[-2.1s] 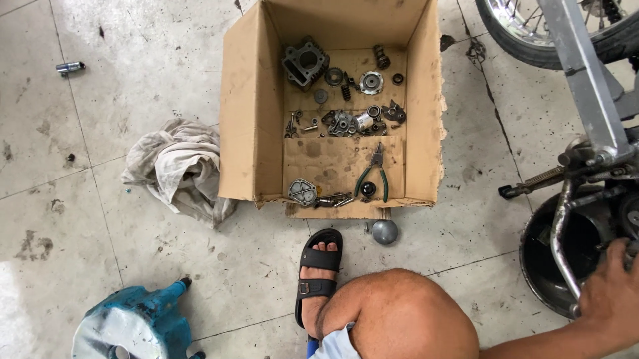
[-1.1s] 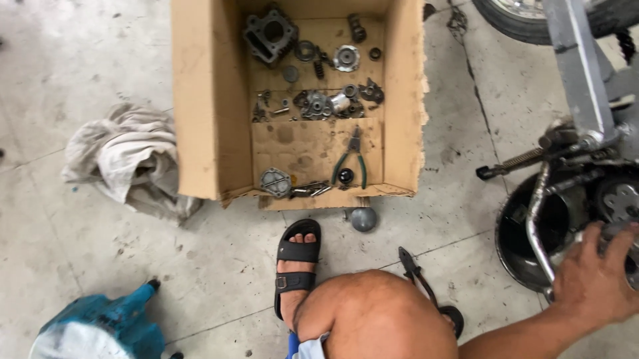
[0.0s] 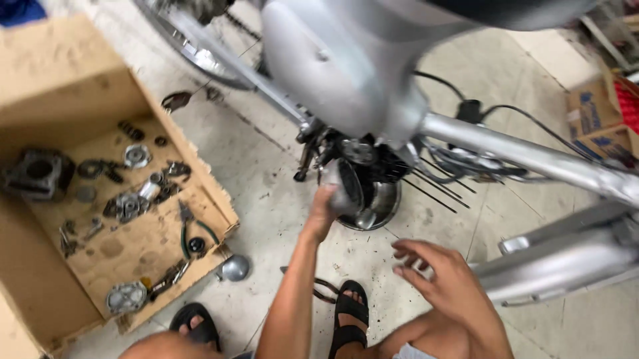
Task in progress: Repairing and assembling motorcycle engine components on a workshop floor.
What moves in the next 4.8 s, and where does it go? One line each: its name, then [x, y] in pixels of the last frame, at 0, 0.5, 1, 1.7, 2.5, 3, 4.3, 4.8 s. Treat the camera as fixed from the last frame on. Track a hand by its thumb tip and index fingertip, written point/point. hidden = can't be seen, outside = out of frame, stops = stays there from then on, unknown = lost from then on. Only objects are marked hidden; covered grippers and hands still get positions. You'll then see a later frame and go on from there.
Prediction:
round metal clutch assembly: [342, 187] [369, 240] [391, 250] [431, 243] [428, 344] [378, 296] [378, 279] [374, 270]
left hand: [334, 188]/[332, 164] [325, 211]/[381, 194] [354, 226]/[399, 202] [458, 300]/[444, 204] outside/[439, 311] [408, 358]/[352, 233] [402, 314]/[346, 222] [398, 286]/[342, 210]
right hand: [394, 272]/[392, 245] [381, 276]/[403, 241] [388, 278]/[414, 241] [417, 267]/[424, 226] outside/[412, 294] [359, 309]/[385, 297] [348, 324]/[368, 282] [348, 295]/[353, 282]

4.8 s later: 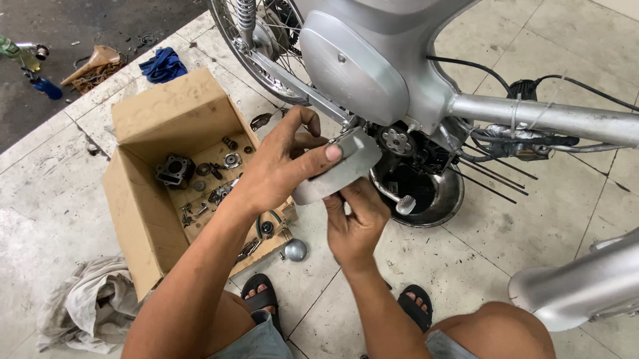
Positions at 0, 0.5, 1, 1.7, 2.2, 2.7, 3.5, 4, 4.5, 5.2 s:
round metal clutch assembly: [336, 167] [328, 158] [326, 160] [338, 161] [344, 171] [344, 167] [341, 167] [334, 166] [331, 167] [327, 155]
left hand: [333, 155]/[320, 132] [318, 137]/[313, 131] [313, 135]/[312, 134] [352, 167]/[311, 129] [356, 177]/[320, 134] [357, 172]/[319, 133] [354, 170]/[315, 133] [346, 171]/[312, 134] [338, 175]/[313, 132] [326, 148]/[310, 123]
right hand: [323, 187]/[326, 180] [319, 182]/[328, 169] [317, 183]/[349, 164] [338, 193]/[362, 163] [333, 206]/[379, 172] [343, 202]/[364, 170] [348, 198]/[361, 163] [357, 179]/[347, 165] [358, 176]/[341, 168] [333, 187]/[348, 159]

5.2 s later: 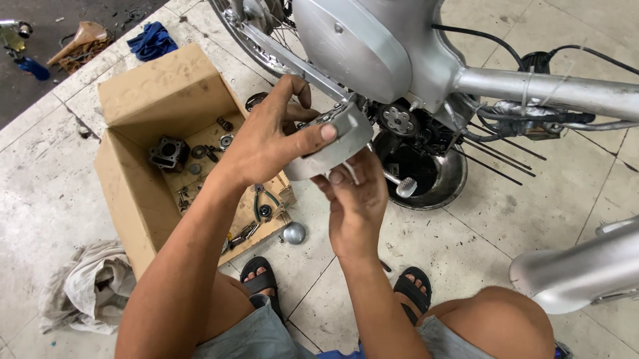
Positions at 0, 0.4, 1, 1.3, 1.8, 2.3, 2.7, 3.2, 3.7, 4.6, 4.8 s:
round metal clutch assembly: [329, 142] [330, 141] [336, 145] [335, 146] [343, 155] [358, 175] [361, 182] [366, 187] [369, 193] [364, 184] [342, 164]
left hand: [328, 135]/[309, 105] [327, 119]/[316, 110] [339, 129]/[327, 118] [327, 123]/[324, 117] [303, 107]/[337, 130] [338, 179]/[347, 147] [335, 188]/[355, 153] [341, 204]/[364, 155] [346, 210]/[366, 155] [348, 188]/[351, 153] [323, 153]/[325, 151]
right hand: [335, 177]/[351, 145] [318, 170]/[362, 147] [322, 170]/[370, 151] [320, 171]/[381, 151] [369, 179]/[387, 153] [378, 189]/[395, 165] [384, 194]/[404, 169] [392, 209]/[411, 181] [394, 215]/[412, 183] [389, 192]/[398, 170] [377, 181]/[367, 160]

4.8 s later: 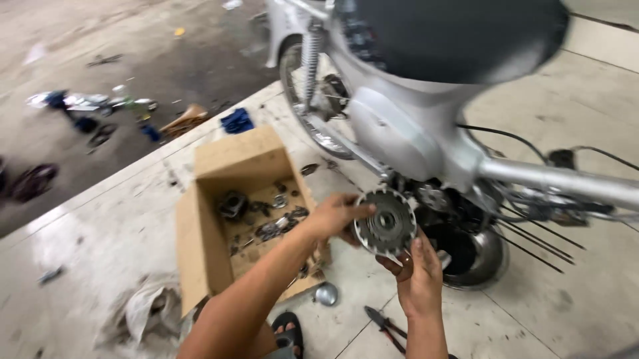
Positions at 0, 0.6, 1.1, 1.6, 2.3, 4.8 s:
round metal clutch assembly: [384, 221] [169, 206] [211, 233] [260, 250] [267, 249] hidden
dirty white rag: [146, 313] [146, 313] hidden hidden hidden [159, 302]
small dark metal gear: hidden hidden hidden [471, 241] [347, 241] hidden
left hand: [370, 209]/[371, 209] [171, 204]/[163, 208] [189, 248]/[185, 244] [240, 270]/[232, 259] [248, 261]/[262, 258] [210, 299]/[204, 295]
right hand: [415, 241]/[407, 223] outside [444, 253]/[444, 251] [485, 239]/[474, 236] [343, 251]/[352, 240] unknown

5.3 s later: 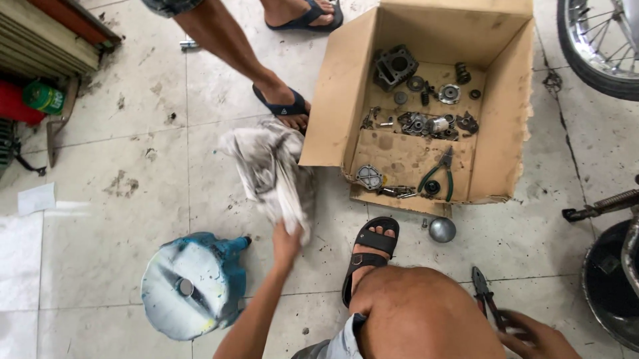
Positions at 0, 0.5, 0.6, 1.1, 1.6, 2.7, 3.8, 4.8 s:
dirty white rag: [272, 177] [382, 230] [411, 253] [334, 304] outside outside outside [474, 335]
left hand: [299, 225]/[292, 216] [310, 251]/[281, 218] [303, 240]/[280, 220] [244, 157]/[285, 206] outside outside [523, 282]/[523, 271] [337, 66]/[322, 38]
right hand: [501, 336]/[501, 315] [437, 271]/[439, 243] [451, 276]/[454, 247] [514, 285]/[521, 259] [553, 319]/[553, 271] outside [593, 310]/[570, 314] [459, 311]/[463, 291]

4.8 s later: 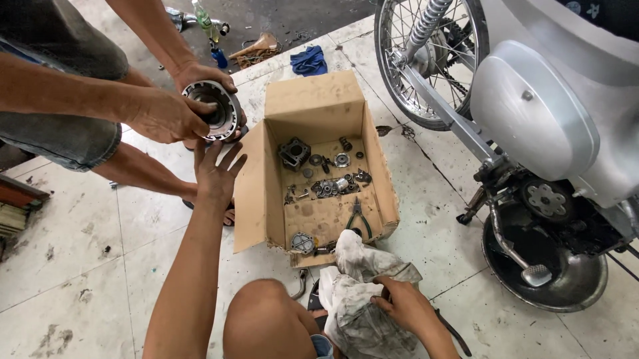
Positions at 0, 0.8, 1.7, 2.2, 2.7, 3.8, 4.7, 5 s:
round metal clutch assembly: [211, 111] [220, 118] [205, 247] [220, 301] [361, 273] [491, 305] [488, 300] [509, 310]
dirty white rag: [364, 297] [371, 296] [402, 348] stops
left hand: [217, 146]/[205, 133] [215, 142]/[227, 137] [226, 219]/[223, 204] [252, 256]/[246, 237] [313, 217]/[356, 207] [379, 233]/[427, 232] [388, 239]/[433, 224] [392, 240]/[436, 223]
right hand: [375, 301]/[375, 284] [381, 312]/[380, 295] [307, 253]/[303, 228] [295, 236]/[290, 205] [395, 240]/[399, 238] [467, 286]/[437, 263] [442, 276]/[464, 262] [458, 289]/[464, 254]

